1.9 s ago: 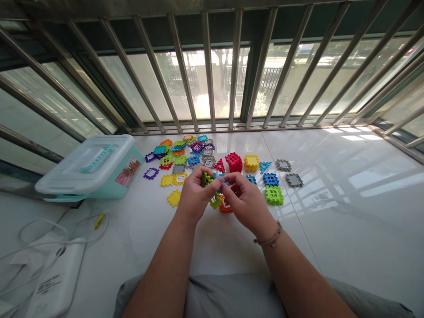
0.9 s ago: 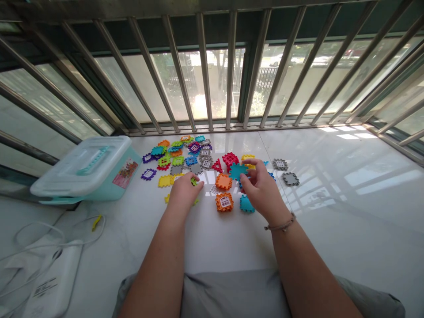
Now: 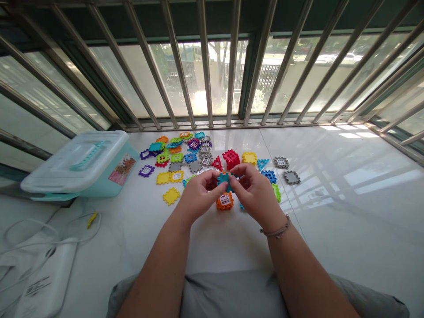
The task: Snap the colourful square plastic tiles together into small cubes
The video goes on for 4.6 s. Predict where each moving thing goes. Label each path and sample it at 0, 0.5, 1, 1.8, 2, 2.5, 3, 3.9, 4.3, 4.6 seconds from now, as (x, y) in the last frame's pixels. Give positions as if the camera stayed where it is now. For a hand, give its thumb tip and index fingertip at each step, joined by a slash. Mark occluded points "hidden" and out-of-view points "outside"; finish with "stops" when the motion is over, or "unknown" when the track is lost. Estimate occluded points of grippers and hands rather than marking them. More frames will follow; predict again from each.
teal square tile: (224, 181) (222, 180) (251, 182) (245, 201) (246, 201) (244, 206) stops
blue triangular tile: hidden hidden hidden hidden hidden (184, 181) (182, 179) (180, 175) (199, 180) (216, 187)
lime green window tile: hidden hidden hidden (193, 195) (194, 195) (193, 194) (195, 201) (202, 207) stops
lime green square tile: hidden hidden hidden (197, 183) (197, 182) (195, 181) (196, 180) (190, 176) stops
left hand: (230, 184)/(226, 183) (224, 182)/(219, 173) (208, 171)/(203, 170) (193, 172)/(194, 173) (195, 173)/(195, 174) (187, 180)/(184, 176) (196, 188)/(188, 183) (185, 176)/(182, 176) (199, 167)/(196, 163) (218, 173)/(214, 169)
right hand: (229, 178)/(231, 176) (221, 193)/(221, 179) (246, 190)/(247, 177) (247, 209)/(244, 193) (248, 209)/(245, 194) (240, 192)/(249, 192) (238, 181)/(245, 188) (237, 180)/(246, 189) (235, 180)/(244, 189) (227, 185)/(233, 189)

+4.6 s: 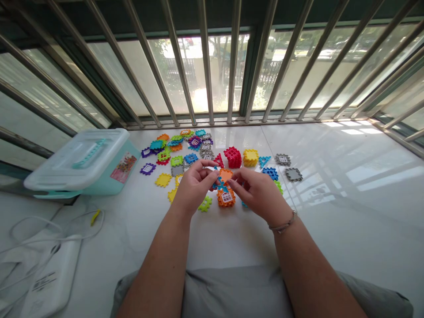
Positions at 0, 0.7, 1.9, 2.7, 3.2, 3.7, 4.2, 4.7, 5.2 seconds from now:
blue triangular tile: (218, 184) (221, 192) (224, 180) (224, 180) (221, 176) stops
left hand: (220, 171)/(216, 167) (227, 175)/(229, 169) (226, 174)/(225, 170) (226, 173)/(225, 171) (228, 175)/(226, 170) (228, 175)/(226, 171) (229, 176)/(227, 172) stops
right hand: (229, 182)/(235, 186) (226, 181)/(226, 185) (232, 173)/(234, 175) (223, 182)/(232, 180) (220, 185)/(234, 184) (219, 188)/(233, 185) (221, 182)/(233, 183) (221, 181)/(231, 182) (221, 181)/(229, 184)

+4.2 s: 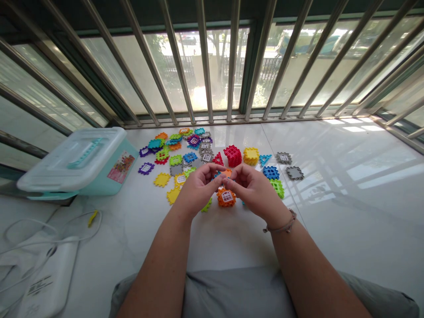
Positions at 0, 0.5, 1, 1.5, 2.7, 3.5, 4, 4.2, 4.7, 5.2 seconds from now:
blue triangular tile: (219, 176) (220, 176) (219, 176) (219, 176) (199, 162) (223, 182) (230, 177) (228, 173) (223, 167) (222, 169)
left hand: (229, 175)/(226, 171) (229, 177)/(227, 173) (228, 177)/(226, 174) (228, 177)/(226, 174) (189, 152)/(202, 166) (226, 181)/(237, 167) (229, 171)/(224, 176) (226, 168)/(217, 170) (222, 165)/(212, 166) (221, 165)/(215, 169)
right hand: (221, 181)/(232, 183) (221, 180)/(231, 182) (220, 181)/(229, 183) (220, 181)/(229, 183) (248, 164)/(245, 176) (227, 172)/(230, 175) (231, 169)/(232, 168) (224, 179)/(228, 170) (219, 183)/(223, 175) (220, 182)/(221, 177)

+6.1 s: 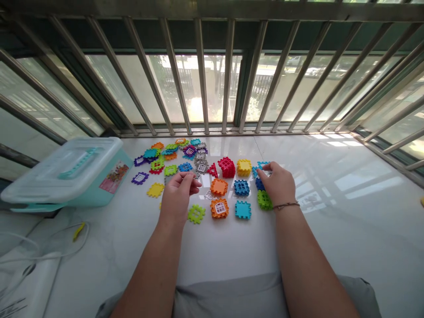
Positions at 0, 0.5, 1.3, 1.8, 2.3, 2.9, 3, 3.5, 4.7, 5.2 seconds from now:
lime green window tile: (196, 214) (196, 214) (196, 214) (196, 214) (191, 215) (181, 230) (187, 223) (216, 192) (223, 189) (226, 191)
left hand: (195, 172)/(193, 177) (193, 172)/(193, 177) (195, 173)/(194, 178) (195, 174)/(193, 179) (165, 170)/(164, 178) (155, 171)/(155, 181) (156, 171)/(156, 180) (215, 183)/(212, 184) (226, 193)/(218, 185) (226, 193)/(215, 184)
right hand: (260, 170)/(264, 170) (255, 172)/(258, 172) (254, 174)/(259, 174) (227, 171)/(231, 176) (191, 227)/(195, 215) (183, 233)/(181, 228) (189, 227)/(188, 225) (224, 194)/(218, 196) (222, 199)/(218, 181) (222, 199)/(219, 180)

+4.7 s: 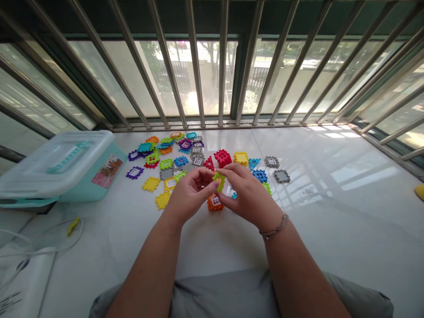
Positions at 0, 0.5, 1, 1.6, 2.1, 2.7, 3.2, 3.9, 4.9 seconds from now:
lime green window tile: (219, 181) (222, 183) (262, 188) (261, 189) (262, 192) (262, 195) (260, 196) (233, 181) (235, 189)
stack of lime green tiles: (267, 189) (267, 189) (267, 189) (267, 189) (267, 189) (267, 189) (259, 200) (227, 187) (232, 191)
left hand: (221, 184)/(214, 177) (221, 184)/(211, 176) (211, 172)/(207, 174) (211, 172)/(207, 177) (211, 173)/(207, 179) (211, 174)/(208, 180) (211, 175)/(208, 180) (216, 174)/(220, 178) (205, 171)/(204, 176)
right hand: (218, 191)/(214, 173) (218, 191)/(214, 172) (261, 195)/(260, 181) (262, 196)/(259, 182) (261, 201)/(263, 188) (262, 208)/(265, 191) (262, 208)/(264, 196) (226, 192)/(228, 175) (234, 196)/(240, 188)

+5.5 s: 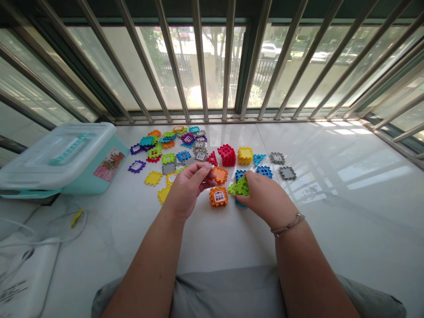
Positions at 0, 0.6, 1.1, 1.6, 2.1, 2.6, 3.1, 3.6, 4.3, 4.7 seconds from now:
lime green window tile: (238, 187) (236, 188) (235, 187) (234, 186) (233, 185) (233, 186) (233, 186) (235, 185) (233, 172) (223, 161)
stack of lime green tiles: (242, 186) (242, 187) (241, 187) (240, 186) (239, 185) (239, 185) (239, 185) (241, 183) (244, 172) (245, 166)
right hand: (239, 194)/(245, 187) (239, 194)/(244, 186) (239, 194)/(243, 187) (239, 194)/(242, 186) (238, 193)/(242, 185) (238, 193)/(241, 185) (238, 193)/(241, 184) (239, 191)/(243, 181) (236, 179)/(246, 165) (228, 173)/(247, 156)

